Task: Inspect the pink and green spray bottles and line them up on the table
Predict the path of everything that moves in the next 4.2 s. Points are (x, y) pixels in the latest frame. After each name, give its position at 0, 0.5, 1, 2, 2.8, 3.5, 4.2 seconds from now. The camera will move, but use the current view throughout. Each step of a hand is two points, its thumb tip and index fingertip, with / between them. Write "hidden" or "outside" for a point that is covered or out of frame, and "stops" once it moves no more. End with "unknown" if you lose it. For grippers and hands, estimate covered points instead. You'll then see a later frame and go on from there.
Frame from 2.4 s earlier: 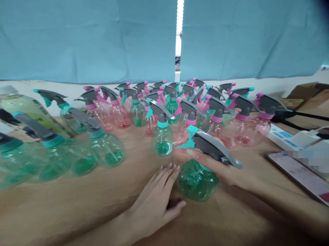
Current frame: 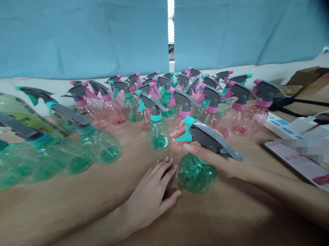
right hand: (185, 148)/(181, 140) (185, 148)/(179, 140) (192, 150)/(202, 156) (191, 149)/(200, 157) (188, 149)/(187, 151) (188, 152)/(193, 155) (188, 154)/(193, 154)

